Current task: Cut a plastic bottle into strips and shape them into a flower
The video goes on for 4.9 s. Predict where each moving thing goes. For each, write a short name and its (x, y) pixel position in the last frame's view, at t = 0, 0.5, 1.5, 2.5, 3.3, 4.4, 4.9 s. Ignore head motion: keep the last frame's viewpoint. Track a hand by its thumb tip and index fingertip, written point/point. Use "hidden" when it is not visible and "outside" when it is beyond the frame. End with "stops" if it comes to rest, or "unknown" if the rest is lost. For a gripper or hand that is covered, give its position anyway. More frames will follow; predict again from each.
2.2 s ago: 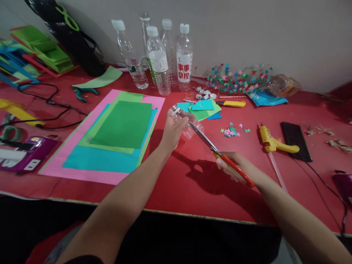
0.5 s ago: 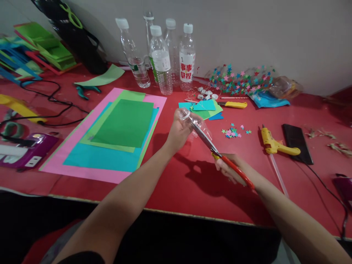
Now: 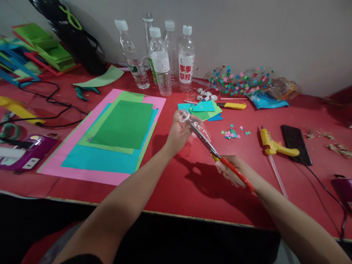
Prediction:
clear plastic bottle top section: (193, 128) (193, 129) (200, 130) (207, 142) (192, 132) (185, 125) (183, 124)
scissors with red and yellow handles: (215, 153) (214, 152) (229, 137) (222, 147) (225, 145) (213, 156) (212, 156)
left hand: (200, 124)/(188, 117) (199, 124)/(188, 118) (201, 127)/(192, 114) (206, 142)/(207, 123) (198, 126)/(189, 121) (190, 117)/(177, 115) (188, 116)/(176, 114)
right hand: (212, 164)/(223, 173) (214, 162)/(224, 173) (215, 151)/(226, 154) (217, 156)/(228, 159) (217, 158)/(226, 161) (213, 172)/(225, 175) (211, 166)/(222, 175)

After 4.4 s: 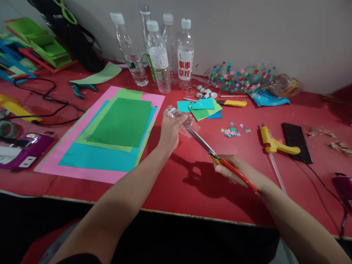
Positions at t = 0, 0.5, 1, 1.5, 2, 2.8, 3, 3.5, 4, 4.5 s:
clear plastic bottle top section: (184, 122) (182, 121) (183, 122) (186, 123) (186, 123) (189, 125) (190, 126) stops
left hand: (189, 114)/(176, 112) (187, 113)/(175, 111) (188, 116)/(175, 111) (189, 119)/(176, 111) (190, 118)/(177, 112) (197, 120)/(182, 113) (199, 123)/(183, 114) stops
right hand: (212, 170)/(225, 174) (211, 165)/(221, 173) (210, 165)/(220, 172) (210, 164)/(218, 173) (210, 164)/(220, 172) (209, 163)/(219, 172) (211, 161)/(218, 172) (209, 162)/(219, 170) (209, 164)/(221, 171) (209, 162)/(217, 171)

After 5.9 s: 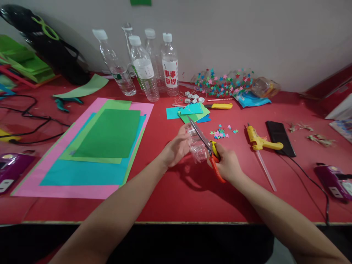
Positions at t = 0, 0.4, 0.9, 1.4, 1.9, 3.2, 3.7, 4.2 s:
clear plastic bottle top section: (197, 144) (197, 144) (196, 146) (193, 146) (176, 132) (169, 127) stops
scissors with red and yellow handles: (210, 147) (213, 147) (211, 148) (205, 151) (210, 145) (204, 155) stops
left hand: (192, 136)/(195, 122) (197, 138)/(195, 122) (198, 141)/(196, 124) (201, 141)/(195, 129) (178, 124)/(170, 122) (173, 121)/(160, 116) stops
right hand: (208, 157)/(217, 158) (210, 155)/(219, 157) (207, 155)/(218, 157) (205, 160)/(212, 159) (209, 164)/(215, 163) (204, 169)/(217, 174) (203, 167)/(212, 174) (202, 165)/(213, 173)

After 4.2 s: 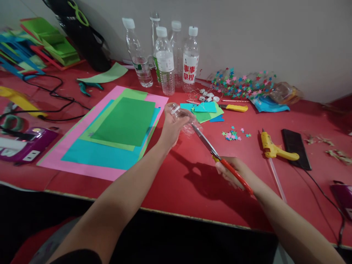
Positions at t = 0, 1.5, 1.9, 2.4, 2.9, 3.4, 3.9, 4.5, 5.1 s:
clear plastic bottle top section: (185, 120) (191, 124) (191, 124) (193, 125) (194, 127) (194, 127) (185, 122) (207, 143) (208, 139)
scissors with red and yellow handles: (215, 154) (214, 153) (214, 152) (215, 152) (215, 152) (215, 152) (214, 152) (220, 149) (229, 143)
left hand: (189, 118)/(176, 108) (199, 124)/(186, 114) (199, 124)/(187, 114) (201, 127)/(189, 115) (199, 129)/(191, 116) (199, 129)/(190, 117) (193, 121)/(180, 110) (212, 143)/(207, 121) (209, 140)/(205, 119)
right hand: (213, 164)/(223, 174) (212, 161)/(221, 173) (212, 161)/(220, 172) (212, 161)/(222, 172) (214, 160)/(221, 172) (211, 161)/(224, 172) (213, 162)/(220, 171) (218, 157)/(226, 158) (220, 152)/(228, 155)

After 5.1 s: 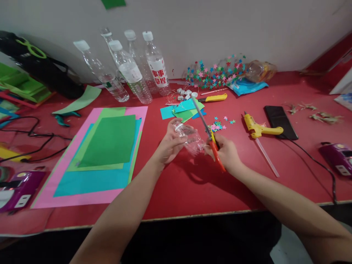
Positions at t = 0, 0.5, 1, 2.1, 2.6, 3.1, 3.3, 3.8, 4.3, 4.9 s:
clear plastic bottle top section: (189, 138) (189, 140) (188, 143) (166, 129) (166, 129) (166, 128) (166, 128) (164, 126) stops
scissors with red and yellow handles: (210, 136) (205, 141) (198, 148) (205, 147) (204, 149) (203, 149) (204, 150) (203, 149) stops
left hand: (188, 139)/(181, 119) (189, 138)/(183, 120) (194, 137)/(185, 124) (166, 120)/(163, 121) (168, 120)/(163, 121) (169, 121)/(162, 120) (170, 121)/(162, 120) (168, 122)/(159, 118) (170, 123)/(158, 117) (171, 124)/(159, 118)
right hand: (204, 146)/(213, 147) (202, 149)/(212, 150) (200, 156)/(206, 155) (210, 157)/(216, 164) (206, 159)/(213, 168) (206, 159)/(213, 168) (206, 159)/(215, 167) (204, 159)/(216, 166) stops

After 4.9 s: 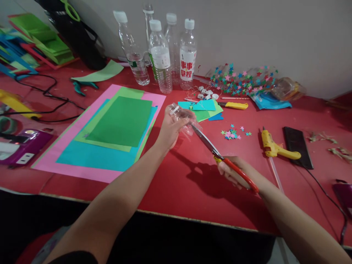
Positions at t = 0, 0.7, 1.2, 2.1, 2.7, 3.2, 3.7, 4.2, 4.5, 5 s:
clear plastic bottle top section: (184, 120) (188, 125) (192, 126) (193, 129) (188, 126) (204, 141) (208, 147) stops
scissors with red and yellow handles: (216, 153) (215, 153) (215, 153) (215, 152) (214, 152) (225, 148) (220, 150) (222, 148) stops
left hand: (192, 121)/(181, 111) (195, 124)/(185, 114) (199, 125)/(188, 116) (200, 128)/(190, 118) (193, 123)/(183, 113) (209, 137)/(203, 119) (207, 137)/(208, 124) (209, 142)/(207, 124) (210, 145)/(207, 125) (209, 141)/(209, 124)
right hand: (216, 164)/(224, 175) (214, 163)/(223, 174) (214, 161)/(223, 175) (213, 163)/(223, 173) (213, 162)/(219, 173) (214, 156)/(227, 159) (219, 159)/(227, 159) (220, 158)/(230, 158) stops

